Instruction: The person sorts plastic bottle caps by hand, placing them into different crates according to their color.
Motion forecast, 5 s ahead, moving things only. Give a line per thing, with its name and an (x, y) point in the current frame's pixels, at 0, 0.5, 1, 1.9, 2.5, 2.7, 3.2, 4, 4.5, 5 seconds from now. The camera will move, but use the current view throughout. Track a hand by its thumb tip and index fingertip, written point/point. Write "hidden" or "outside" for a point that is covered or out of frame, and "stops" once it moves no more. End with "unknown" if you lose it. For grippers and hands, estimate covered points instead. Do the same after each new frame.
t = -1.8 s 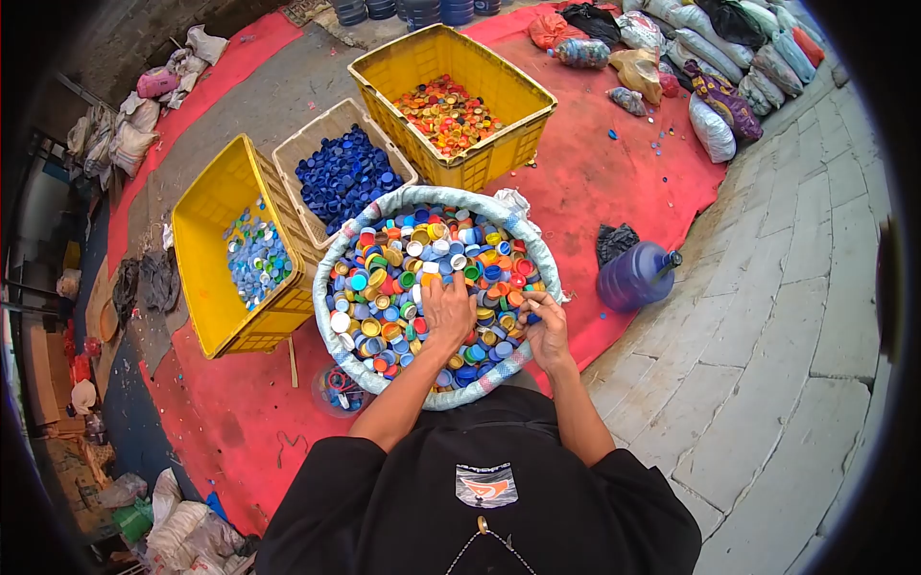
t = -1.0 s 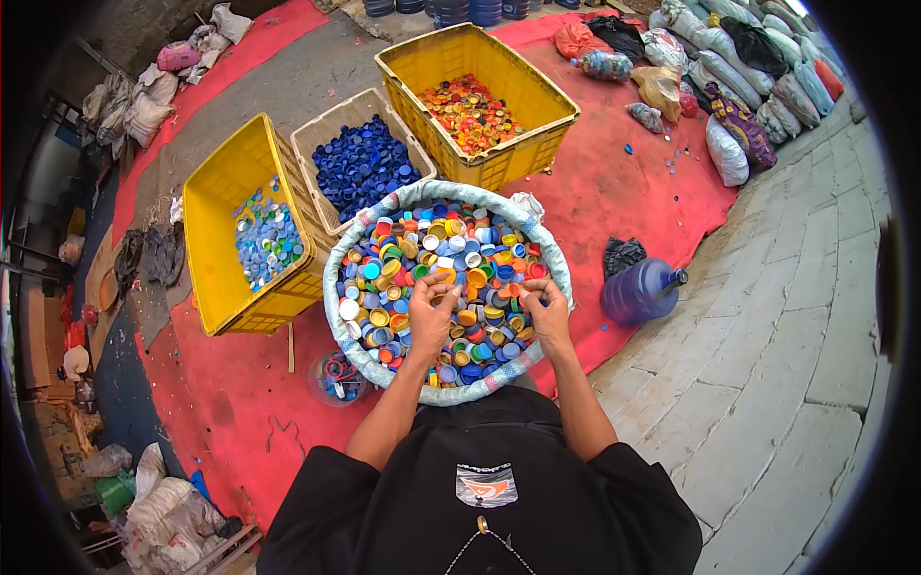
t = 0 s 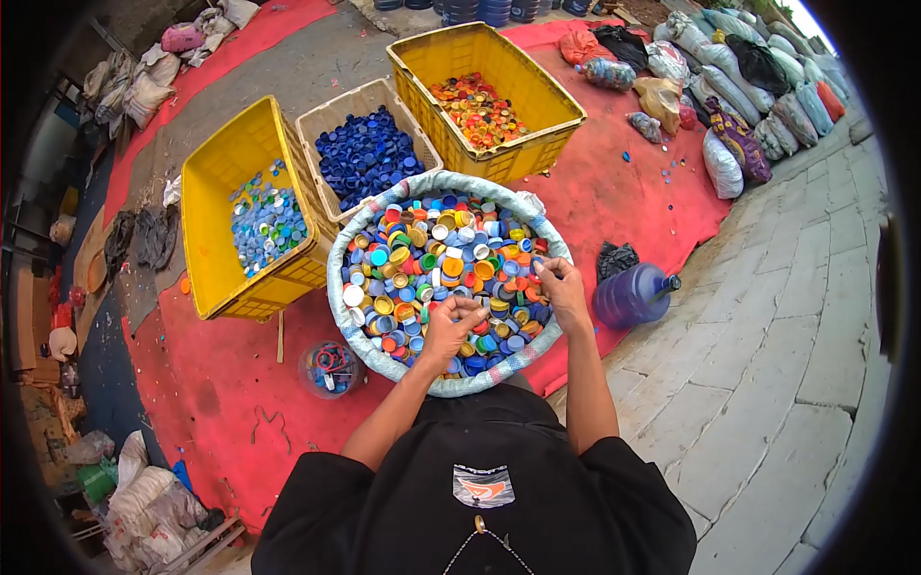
dark blue bottle caps: hidden hidden hidden (437, 316) (375, 286) (354, 254) hidden hidden hidden hidden
dark blue bottle caps: (538, 267) (586, 328) (580, 322) (497, 304) (428, 289) (406, 250) hidden hidden hidden hidden
gold bottle caps: hidden hidden hidden hidden hidden hidden hidden (422, 264) (420, 252) (473, 295)
left hand: (485, 312)/(478, 306) (541, 323)/(554, 296) (530, 292)/(532, 276) (429, 295)/(449, 293) (379, 307)/(379, 265) (358, 268)/(357, 234) (325, 209)/(337, 204) (379, 336)/(382, 333) (384, 340)/(386, 337) (396, 282)/(383, 263)
right hand: (537, 266)/(541, 273) (606, 320)/(588, 310) (560, 314)/(563, 313) (527, 307)/(546, 305) (439, 311)/(419, 270) (413, 270)/(398, 239) (393, 193)/(397, 182) (407, 274)/(420, 248) (403, 258)/(417, 239) (486, 279)/(460, 279)

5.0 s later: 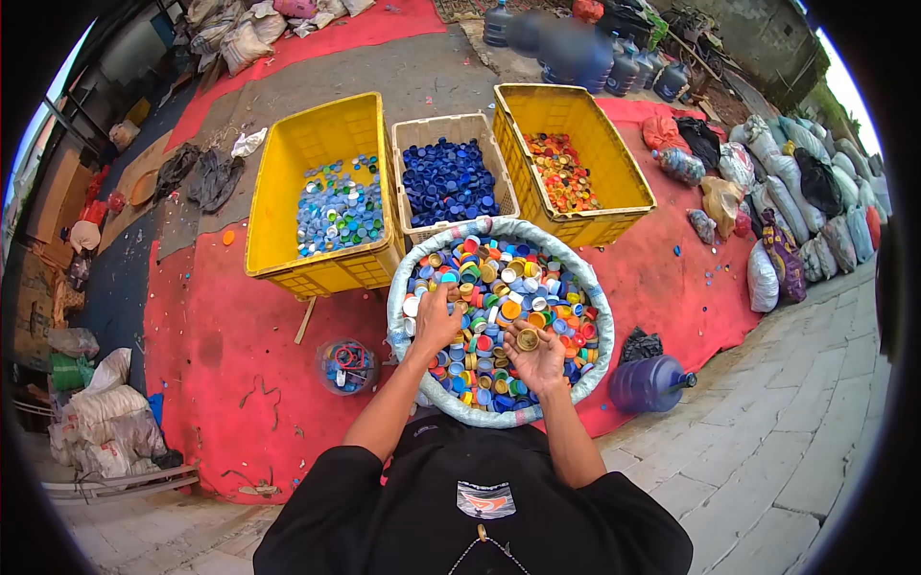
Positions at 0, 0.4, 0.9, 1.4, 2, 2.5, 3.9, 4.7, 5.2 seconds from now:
gold bottle caps: (527, 339) (532, 354) (525, 306) hidden hidden (520, 294) (573, 337) hidden hidden
gold bottle caps: hidden (468, 290) (434, 334) (431, 360) hidden hidden (526, 312) hidden hidden
left hand: (460, 307)/(453, 287) (473, 295)/(463, 276) (429, 318)/(441, 320) (429, 336)/(440, 344) (455, 327)/(451, 327) (459, 329)/(444, 314) (525, 318)/(534, 298) (515, 205)/(513, 197) (444, 329)/(445, 321)
right hand: (543, 329)/(519, 322) (547, 338)/(533, 342) (509, 308)/(521, 301) (497, 284)/(483, 254) (499, 290)/(494, 265) (522, 286)/(515, 279) (573, 358)/(574, 319) (615, 253)/(615, 243) (517, 311)/(524, 300)

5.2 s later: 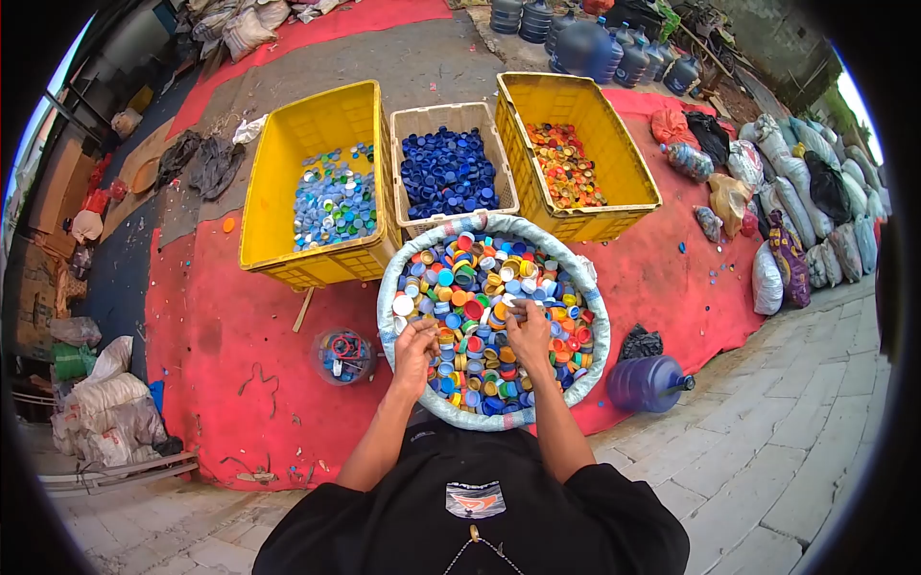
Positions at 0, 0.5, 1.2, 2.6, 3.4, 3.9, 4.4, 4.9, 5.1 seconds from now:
yellow-gold bottle caps: hidden hidden (537, 335) hidden hidden (526, 321) (518, 364) (480, 344) hidden
yellow-gold bottle caps: hidden hidden hidden (417, 345) hidden hidden hidden (408, 345) (401, 366)
left hand: (432, 331)/(433, 323) (424, 355)/(426, 347) (475, 295)/(471, 284) (413, 316)/(413, 328) (430, 325)/(428, 331) (428, 336)/(418, 317) (438, 333)/(424, 311) (399, 329)/(422, 328) (405, 353)/(412, 340)
right hand: (509, 314)/(517, 301) (485, 281)/(506, 269) (552, 329)/(542, 313) (499, 288)/(505, 277) (501, 295)/(510, 275) (511, 320)/(543, 292) (521, 356)/(520, 336) (478, 322)/(476, 320) (446, 310)/(459, 296)

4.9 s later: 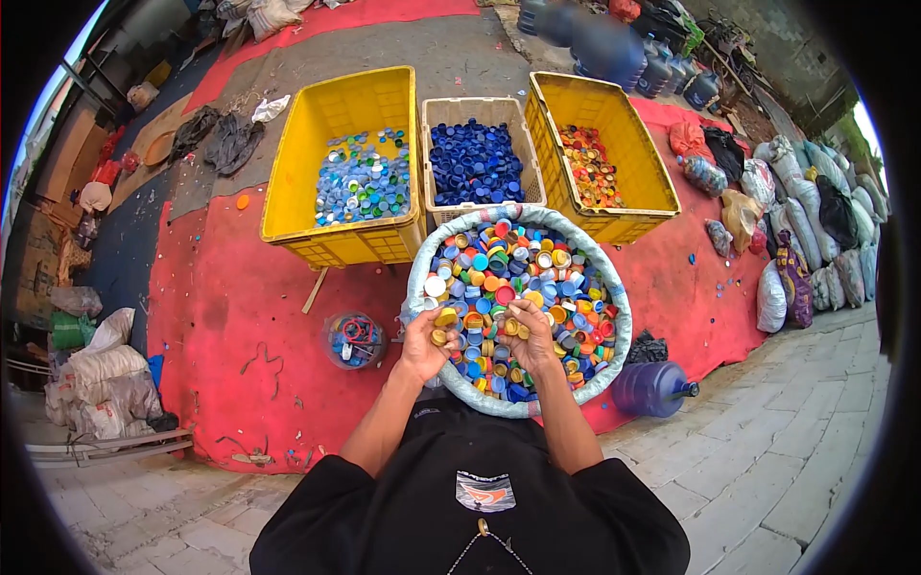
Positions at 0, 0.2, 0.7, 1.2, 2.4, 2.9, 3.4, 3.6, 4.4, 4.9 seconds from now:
yellow-gold bottle caps: (515, 328) hidden hidden hidden hidden (624, 272) hidden hidden hidden hidden
yellow-gold bottle caps: (443, 325) (434, 346) (416, 350) (422, 345) (545, 321) (599, 246) hidden hidden hidden hidden
left hand: (436, 308)/(457, 308) (440, 332)/(446, 321) (415, 335)/(425, 328) (421, 330)/(434, 323) (537, 335)/(553, 308) (599, 249)/(604, 238) (559, 174)/(564, 176) (507, 224)/(514, 217) (438, 327)/(438, 320) (443, 340)/(440, 333)
right hand: (515, 306)/(512, 303) (480, 293)/(493, 281) (468, 287)/(485, 279) (472, 286)/(487, 281) (583, 355)/(582, 313) (622, 284)/(623, 258) (638, 225)/(642, 221) (613, 264)/(621, 253) (499, 306)/(517, 281) (493, 307)/(508, 281)

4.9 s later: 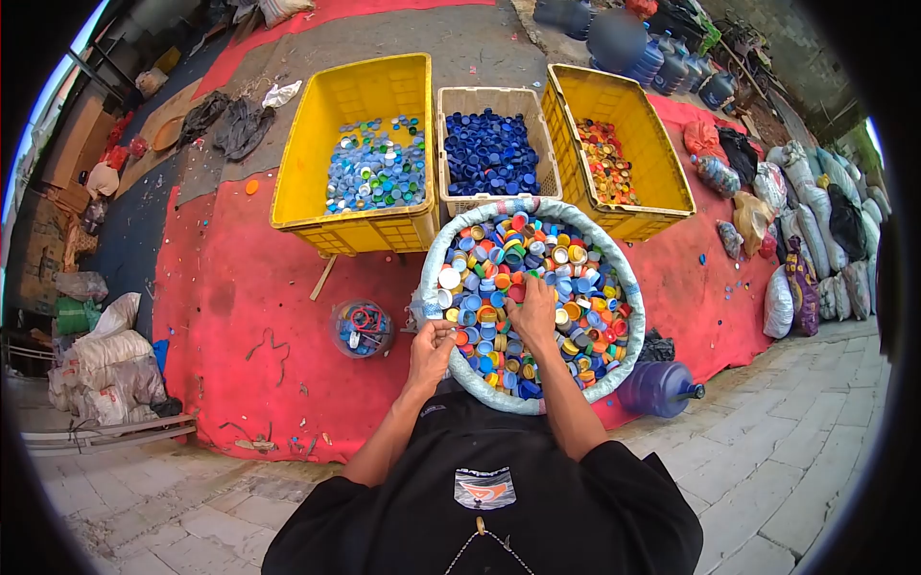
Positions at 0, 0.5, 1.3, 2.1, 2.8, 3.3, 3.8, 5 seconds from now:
red bottle caps: (515, 295) (547, 322) (597, 367) (618, 375) (635, 381) (636, 399) (636, 397) (627, 381)
red bottle caps: hidden hidden hidden (472, 332) hidden hidden (633, 330) (590, 356)
left hand: (456, 334)/(454, 327) (486, 334)/(481, 319) (521, 333)/(519, 303) (477, 309)/(478, 312) (600, 337)/(599, 321) (621, 332)/(638, 319) (631, 328)/(634, 321) (587, 372)/(597, 341)
right hand: (508, 301)/(524, 276) (553, 303)/(556, 295) (616, 356)/(607, 350) (608, 342)/(617, 321) (645, 369)/(644, 355) (648, 391)/(643, 373) (646, 387)/(641, 372) (623, 401)/(632, 359)

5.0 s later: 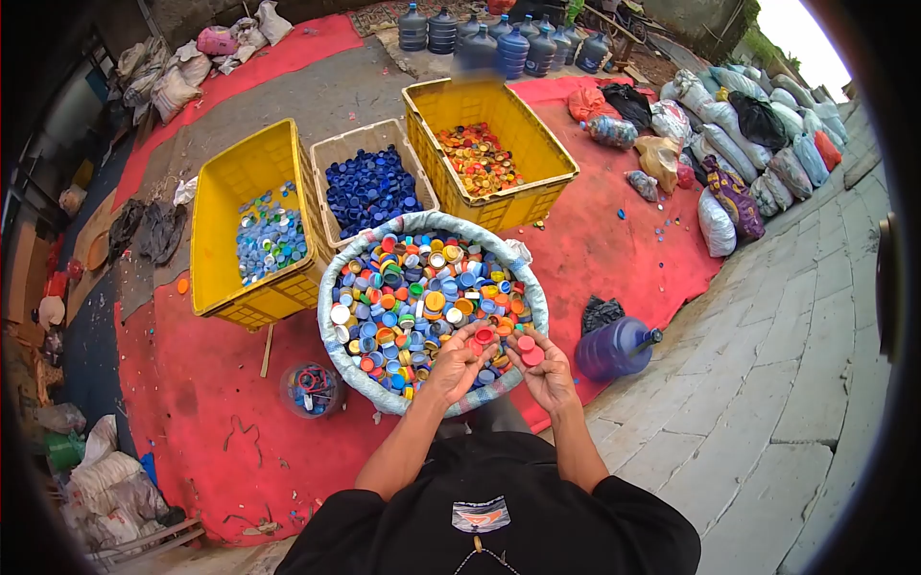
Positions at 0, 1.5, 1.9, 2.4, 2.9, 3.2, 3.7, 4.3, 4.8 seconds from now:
light blue bottle caps: hidden hidden hidden (472, 270) (525, 318) (529, 319) hidden hidden (497, 282)
left hand: (481, 356)/(484, 324) (427, 321)/(423, 314) (427, 354)/(424, 347) (434, 332)/(423, 327) (454, 291)/(434, 275) (460, 289)/(437, 277) (439, 284)/(431, 278) (408, 347)/(414, 346) (439, 297)/(431, 298)
right hand: (532, 372)/(528, 328) (528, 277)/(525, 260) (483, 281)/(465, 256) (479, 277)/(465, 253) (536, 297)/(516, 297) (535, 298)/(519, 297) (499, 304)/(500, 299) (453, 297)/(448, 281) (499, 267)/(482, 265)

